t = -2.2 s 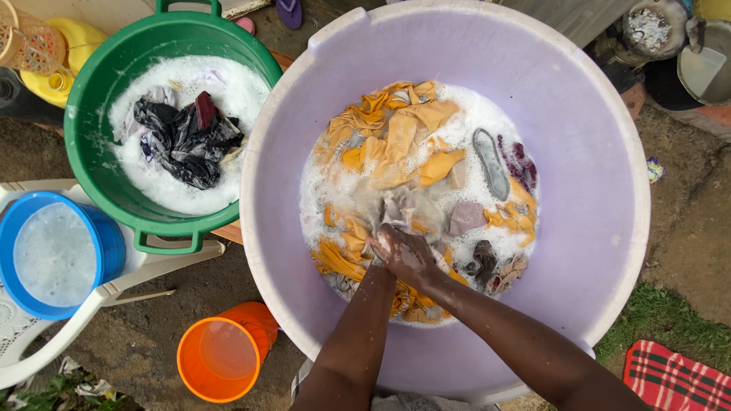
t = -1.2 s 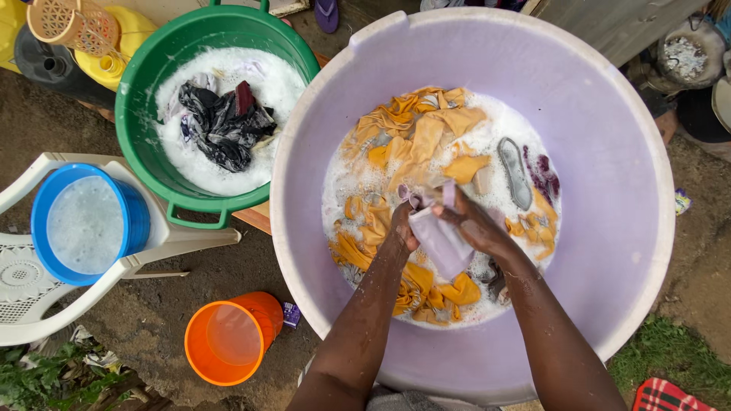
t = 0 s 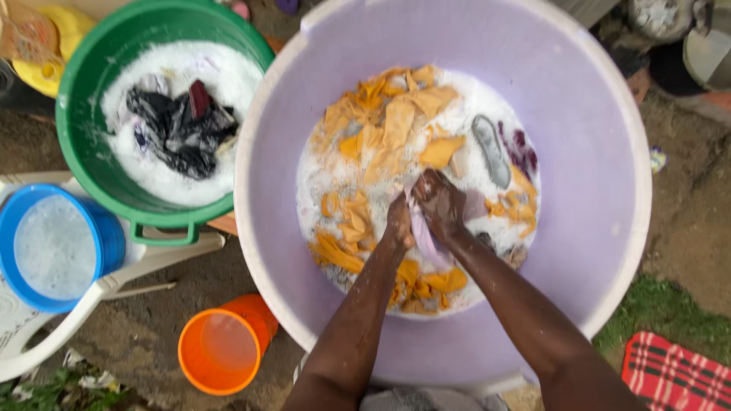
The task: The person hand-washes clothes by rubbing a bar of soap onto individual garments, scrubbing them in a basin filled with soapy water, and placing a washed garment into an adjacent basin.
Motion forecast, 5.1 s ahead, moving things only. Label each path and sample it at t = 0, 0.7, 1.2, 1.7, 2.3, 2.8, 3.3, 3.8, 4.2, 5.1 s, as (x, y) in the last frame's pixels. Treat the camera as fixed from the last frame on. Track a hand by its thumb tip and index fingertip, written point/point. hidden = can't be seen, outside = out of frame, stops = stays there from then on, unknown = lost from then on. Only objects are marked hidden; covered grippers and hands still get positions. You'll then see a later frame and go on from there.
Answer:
lilac garment: (424, 232) (411, 217) (401, 199) (423, 224) (395, 219) (421, 203) (444, 201) (434, 200) (430, 189) (192, 134)
left hand: (416, 190)/(419, 193) (406, 200)/(390, 214) (416, 189)/(411, 199) (414, 190)/(414, 200) (386, 189)/(371, 197) (395, 178)/(405, 190) (449, 237)/(443, 237) (452, 237)/(451, 232) (454, 227)/(456, 217) (353, 172)/(354, 162)
right hand: (399, 216)/(393, 204) (402, 206)/(406, 198) (404, 205)/(409, 197) (414, 185)/(419, 183) (406, 216)/(420, 204) (425, 203)/(428, 176) (443, 206)/(455, 163) (417, 216)/(430, 184) (416, 193)/(431, 175) (354, 286)/(364, 219)

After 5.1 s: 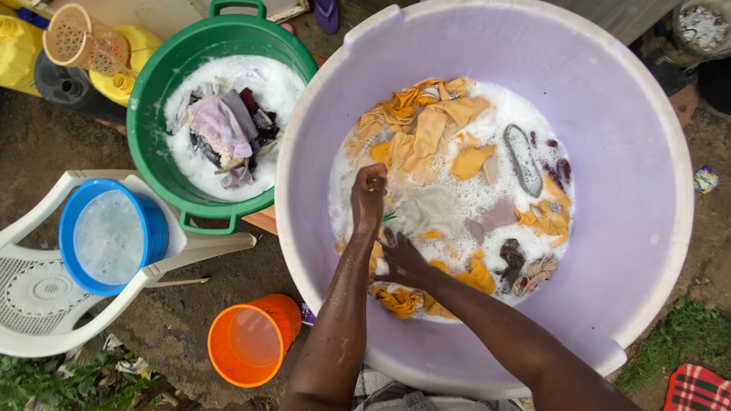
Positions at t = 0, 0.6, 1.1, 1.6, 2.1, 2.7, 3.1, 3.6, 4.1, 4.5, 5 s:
maroon garment: (559, 170) (559, 170) (559, 170) (559, 170) (559, 170) (559, 170) (537, 136) (512, 144) (463, 148) (455, 216) (443, 183)
bar of soap: (491, 169) (491, 169) (491, 169) hidden hidden hidden hidden hidden hidden (536, 181) (485, 197)
large orange garment: (418, 123) (418, 123) (418, 123) (418, 123) (418, 123) (400, 164) (440, 210) (388, 240) stops
pink pom-pom hat: hidden hidden hidden hidden hidden hidden hidden hidden hidden (401, 279) (384, 219)
left hand: (379, 168)/(379, 160) (423, 266)/(428, 226) (426, 255)/(421, 233) (430, 258)/(420, 246) (453, 230)/(432, 218) (430, 200)/(431, 192) (418, 285)/(433, 267) (466, 149)/(465, 127) (447, 171)/(434, 172) (413, 243)/(401, 218) (395, 204)/(400, 185)
right hand: (375, 282)/(387, 218) (457, 263)/(470, 222) (457, 246)/(460, 224) (480, 218)/(481, 216) (462, 218)/(462, 205) (456, 252)/(455, 242) (505, 152)/(529, 139) (459, 251)/(454, 235) (452, 250)/(441, 232) (515, 203)/(517, 181) (478, 217)/(472, 188)

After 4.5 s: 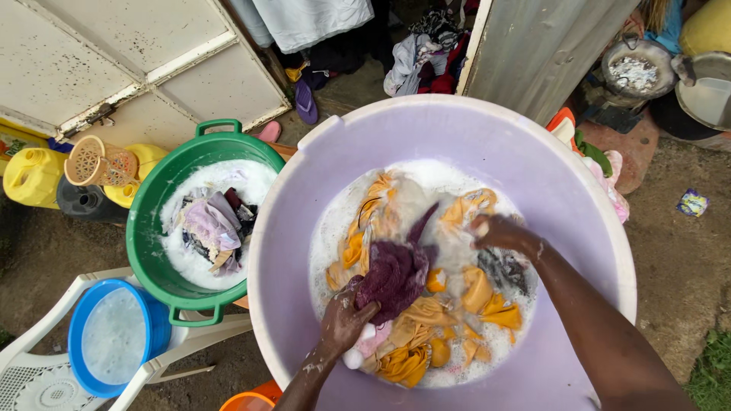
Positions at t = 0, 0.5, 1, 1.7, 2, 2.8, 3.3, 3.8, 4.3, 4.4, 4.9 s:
maroon garment: (395, 274) (398, 239) (397, 244) (395, 252) (405, 267) (396, 268) (424, 306) (403, 255) (410, 252) (402, 252) (405, 306)
bar of soap: (480, 227) (443, 251) (412, 274) (363, 310) (445, 225) (384, 281) (448, 227) (456, 231) (399, 281) (401, 276) (421, 240)
pink pom-pom hat: (368, 339) (344, 282) stops
left hand: (376, 301)/(364, 279) (368, 263)/(370, 245) (399, 239)/(395, 225) (394, 263)/(401, 258) (418, 257)/(427, 258) (396, 247)/(411, 241) (422, 267)/(425, 261) (402, 221)/(386, 219) (399, 244)/(420, 245) (401, 246)/(419, 244) (411, 252)/(429, 251)
right hand: (474, 248)/(473, 227) (442, 266)/(433, 239) (420, 247)/(419, 230) (366, 316)/(363, 293) (416, 232)/(425, 229) (374, 274)/(385, 257) (426, 233)/(436, 224) (428, 260)/(440, 229) (393, 267)/(403, 264) (385, 278)/(396, 269) (386, 265)/(398, 254)

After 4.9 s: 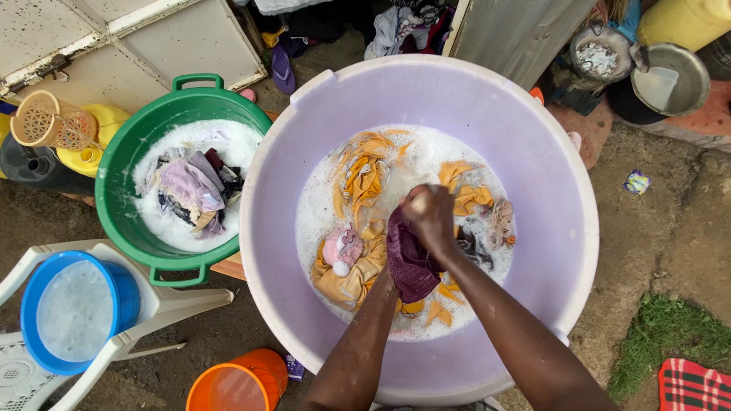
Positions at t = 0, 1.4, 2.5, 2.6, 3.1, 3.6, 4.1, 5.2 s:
maroon garment: (410, 257) (432, 205) (432, 234) (416, 244) (446, 239) (408, 212) (417, 231) (415, 204)
bar of soap: (418, 203) (399, 246) (452, 190) (435, 210) (432, 198) (423, 183) (441, 175) (407, 235)
left hand: (405, 217)/(423, 216) (393, 221)/(411, 206) (396, 250)/(417, 209) (401, 226)/(423, 202) (444, 219)/(448, 211) (408, 209)/(424, 206) stops
right hand: (385, 225)/(397, 215) (385, 257)/(399, 227) (427, 193)/(433, 197) (414, 213)/(423, 212) (453, 208)/(433, 193) (402, 196)/(414, 188) (407, 192)/(418, 188) (392, 233)/(411, 217)

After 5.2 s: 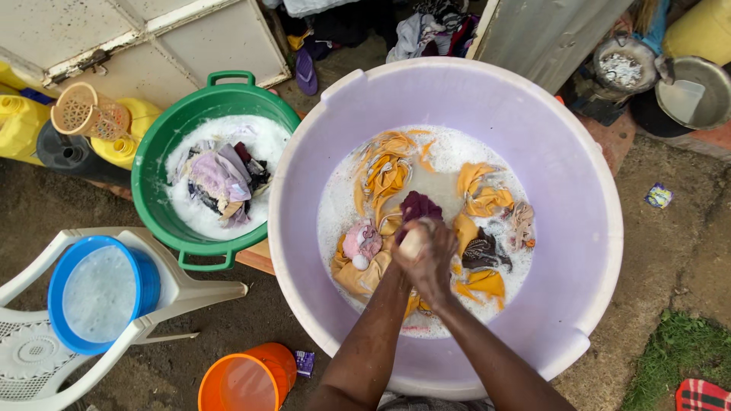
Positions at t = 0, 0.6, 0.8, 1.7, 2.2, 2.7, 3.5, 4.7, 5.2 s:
maroon garment: (419, 211) (428, 250) (427, 213) (444, 221) (405, 268) (407, 262) (423, 266) (438, 259) (439, 270)
bar of soap: (412, 242) (463, 202) (402, 248) (418, 235) (409, 239) (401, 256) (345, 217) stops
left hand: (415, 216)/(430, 211) (420, 221)/(440, 217) (408, 216)/(430, 212) (418, 215)/(443, 217) (412, 218)/(433, 213) (406, 227)/(422, 219) (388, 219)/(413, 236) (397, 227)/(417, 226) (418, 239)/(427, 235)
right hand: (397, 239)/(416, 223) (402, 231)/(417, 227) (388, 246)/(400, 236) (405, 232)/(417, 224) (398, 235)/(408, 228) (384, 252)/(397, 240) (430, 224)/(434, 219) (417, 219)/(418, 215) (420, 219)/(427, 219)

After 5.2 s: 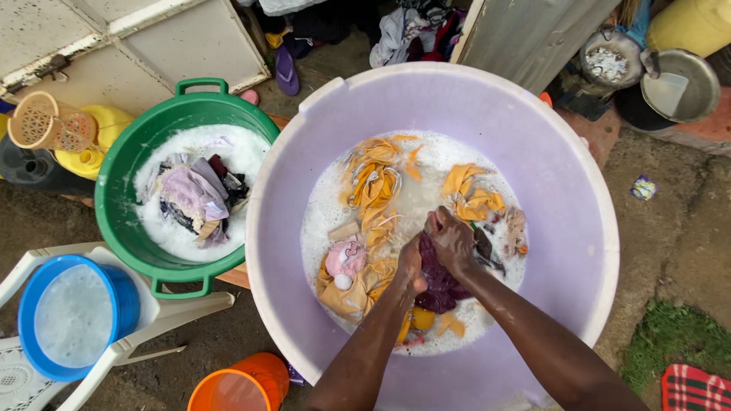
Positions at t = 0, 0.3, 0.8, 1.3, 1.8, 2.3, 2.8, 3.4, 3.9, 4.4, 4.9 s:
maroon garment: (439, 274) (437, 264) (429, 279) (452, 283) (437, 277) (428, 267) (434, 287) (435, 261) (406, 244) (413, 220) (395, 238)
left hand: (416, 238)/(425, 234) (408, 229)/(419, 222) (410, 225)/(421, 229) (393, 222)/(397, 228) (412, 227)/(423, 231) (389, 226)/(395, 230) (415, 228)/(426, 231) (409, 226)/(422, 227) (411, 231)/(426, 229) (395, 225)/(404, 223) (381, 219)/(389, 216)
right hand: (420, 223)/(427, 222) (418, 222)/(422, 219) (428, 226)/(424, 223) (398, 233)/(403, 221) (401, 218)/(402, 220) (413, 223)/(422, 216) (439, 213)/(432, 210) (428, 206)/(431, 205) (405, 246)/(404, 221) (459, 240)/(462, 242) (378, 252)/(394, 226)

